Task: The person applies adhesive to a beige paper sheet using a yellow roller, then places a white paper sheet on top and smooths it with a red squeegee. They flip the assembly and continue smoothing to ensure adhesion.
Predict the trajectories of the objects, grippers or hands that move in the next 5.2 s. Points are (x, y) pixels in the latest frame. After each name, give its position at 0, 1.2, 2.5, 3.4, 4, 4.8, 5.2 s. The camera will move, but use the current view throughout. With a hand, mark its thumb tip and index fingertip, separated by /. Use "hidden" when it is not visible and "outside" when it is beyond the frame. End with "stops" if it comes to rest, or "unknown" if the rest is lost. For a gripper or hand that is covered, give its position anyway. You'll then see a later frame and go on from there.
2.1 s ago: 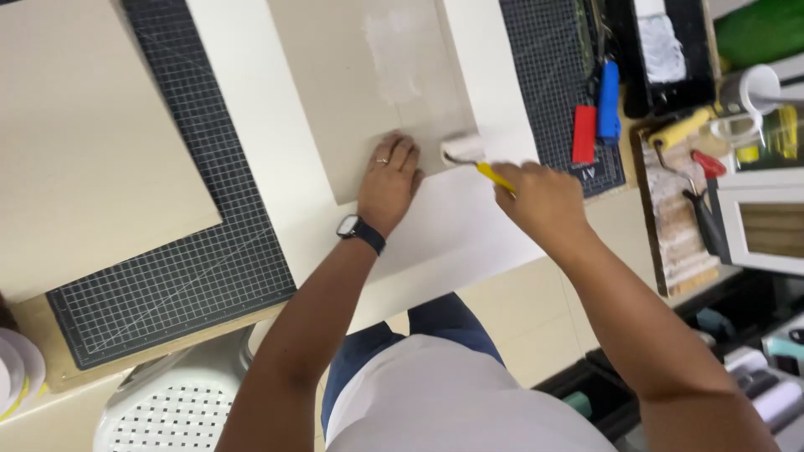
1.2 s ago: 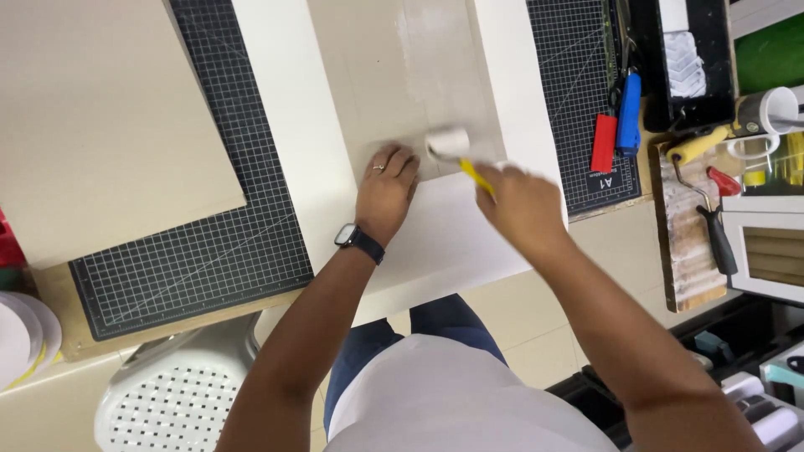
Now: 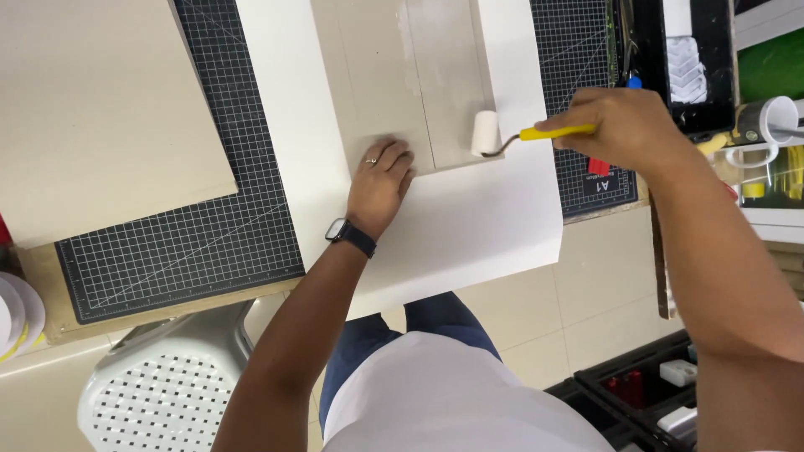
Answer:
small white roller with yellow handle: (524, 134) (535, 135) (430, 52) (388, 30) (400, 1) outside outside
left hand: (412, 167)/(411, 158) (414, 166)/(412, 156) (402, 175)/(401, 149) (394, 171)/(394, 149) stops
right hand: (561, 140)/(540, 124) (571, 138)/(545, 124) (438, 78)/(443, 57) (402, 53)/(408, 32) (415, 18)/(426, 10) outside (422, 6)/outside

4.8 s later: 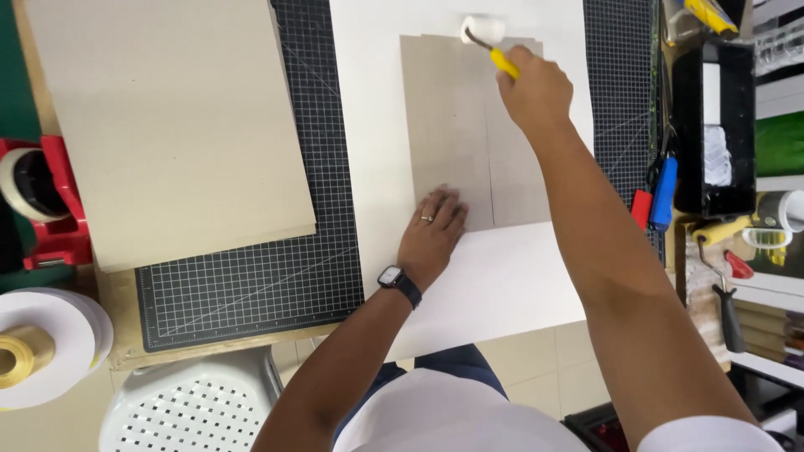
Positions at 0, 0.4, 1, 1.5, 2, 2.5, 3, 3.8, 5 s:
small white roller with yellow handle: (495, 54) (500, 66) (473, 90) (465, 136) (454, 80) (452, 81) (453, 74) (459, 156) (463, 211)
left hand: (462, 225)/(465, 206) (461, 224)/(465, 205) (460, 228)/(464, 208) (457, 224)/(463, 209) (461, 227)/(464, 209) (460, 227)/(464, 208) (462, 227)/(464, 209) (458, 245)/(462, 226) (456, 274)/(459, 245)
right hand: (505, 73)/(510, 65) (510, 84)/(514, 73) (482, 110)/(487, 94) (479, 154)/(476, 139) (468, 95)/(471, 87) (465, 97)/(467, 91) (468, 88)/(471, 83) (470, 173)/(475, 164) (473, 237)/(474, 220)

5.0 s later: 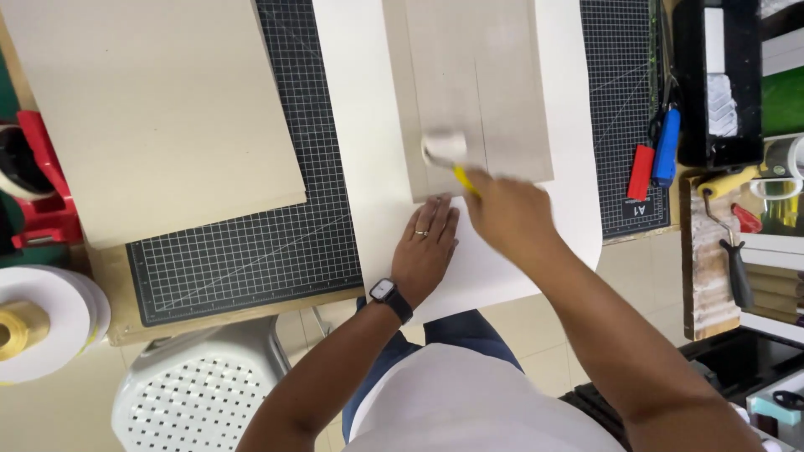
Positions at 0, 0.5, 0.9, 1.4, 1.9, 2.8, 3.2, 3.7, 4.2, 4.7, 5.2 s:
small white roller with yellow handle: (459, 172) (473, 63) (486, 128) (493, 141) (532, 179) (489, 186) (487, 189) (507, 188) (558, 177) (486, 131) (512, 13)
left hand: (456, 241)/(457, 211) (456, 242)/(456, 212) (455, 244)/(457, 215) (457, 243)/(457, 214) (437, 227)/(437, 209) (425, 223)/(418, 202) (426, 223)/(418, 203) (426, 223)/(417, 203) (425, 222)/(417, 202) (433, 222)/(425, 204) (434, 222)/(425, 204)
right hand: (470, 197)/(470, 182) (486, 77)/(490, 76) (497, 146)/(501, 136) (502, 160)/(504, 148) (572, 183)/(542, 173) (523, 191)/(501, 183) (520, 192)/(500, 184) (541, 192)/(520, 185) (590, 177)/(567, 171) (515, 135)/(492, 122) (538, 12)/outside

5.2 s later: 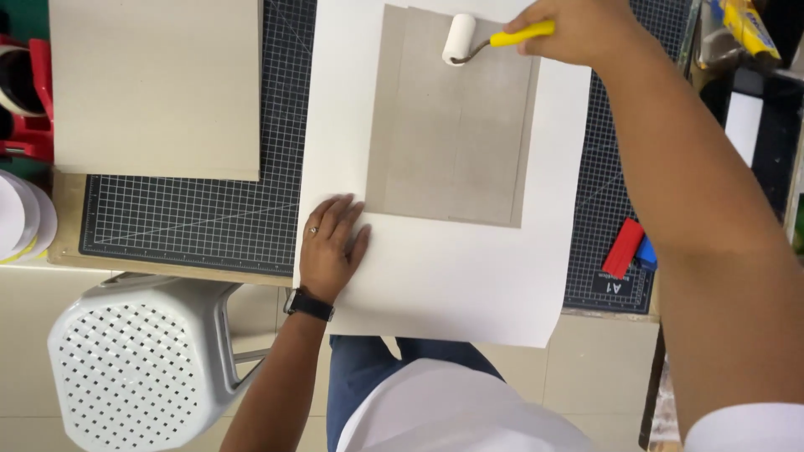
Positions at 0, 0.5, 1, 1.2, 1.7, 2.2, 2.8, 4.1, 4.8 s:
small white roller with yellow handle: (496, 40) (449, 7) (490, 16) (552, 33) (570, 33) (539, 54) (516, 97) (493, 109) (500, 239)
right hand: (520, 43)/(511, 26) (474, 13)/(460, 1) (516, 23)/(501, 8) (578, 39)/(570, 20) (595, 40)/(584, 20) (543, 70)/(544, 51) (512, 125)/(526, 109) (490, 131)/(503, 115) (513, 268)/(512, 245)

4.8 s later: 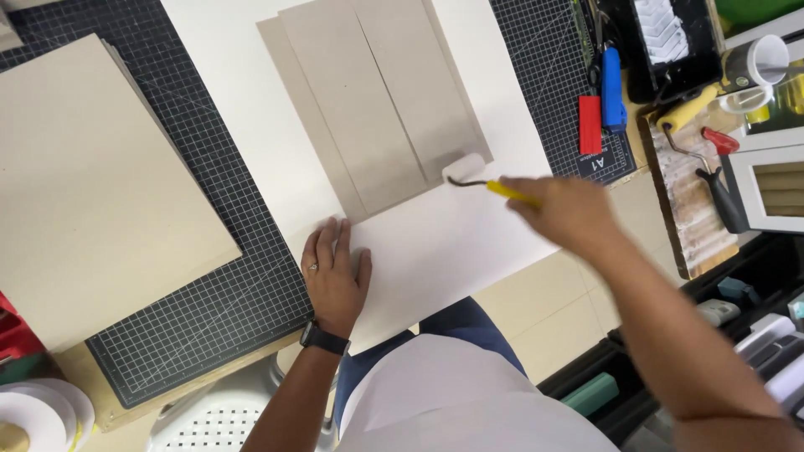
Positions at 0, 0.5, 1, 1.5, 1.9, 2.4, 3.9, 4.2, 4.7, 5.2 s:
small white roller with yellow handle: (494, 186) (475, 148) (711, 26) (680, 59) stops
narrow beige cardboard strip: (422, 88) (422, 88) (422, 88) (422, 88) (422, 88) (422, 88) (514, 88) (534, 45) (489, 43) (483, 45)
left hand: (364, 249)/(347, 220) (366, 249)/(349, 218) (392, 205)/(376, 181) outside outside (435, 98)/(400, 97) (578, 155)/(457, 126) (583, 131)/(490, 85) (412, 1)/outside (416, 3)/outside
right hand: (518, 204)/(504, 183) (514, 143)/(487, 141) (721, 44)/(734, 21) (559, 167)/(548, 156) (509, 197)/(511, 187) (476, 96)/(477, 84) (547, 80)/(505, 73) (555, 49)/(528, 33) (462, 68)/(490, 20) (458, 71)/(486, 21)

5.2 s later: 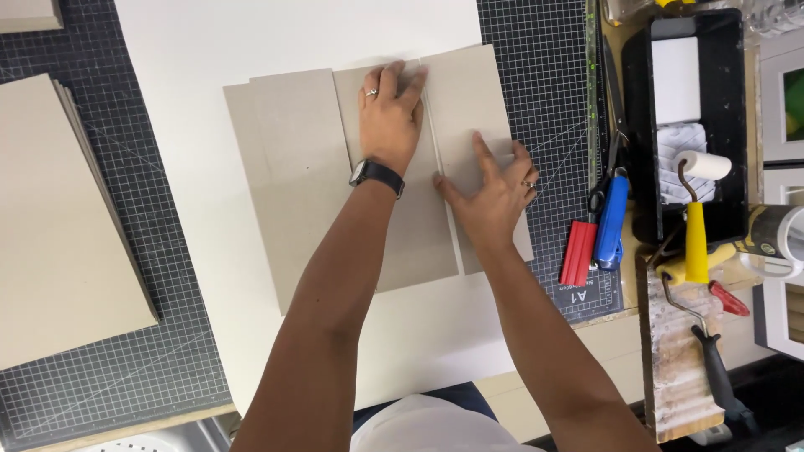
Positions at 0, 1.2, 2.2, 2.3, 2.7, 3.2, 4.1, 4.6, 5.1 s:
left hand: (409, 96)/(424, 70) (413, 98)/(422, 72) (441, 153)/(421, 74) (442, 153)/(421, 74) (440, 147)/(420, 56) (427, 96)/(417, 63) (422, 92)/(412, 67) (431, 118)/(424, 82) (432, 140)/(430, 106)
right hand: (435, 179)/(475, 136) (433, 181)/(470, 138) (439, 191)/(474, 141) (439, 191)/(475, 143) (440, 196)/(475, 143) (438, 198)/(475, 145) (437, 197)/(474, 144) (438, 196)/(473, 145) (449, 189)/(484, 139)

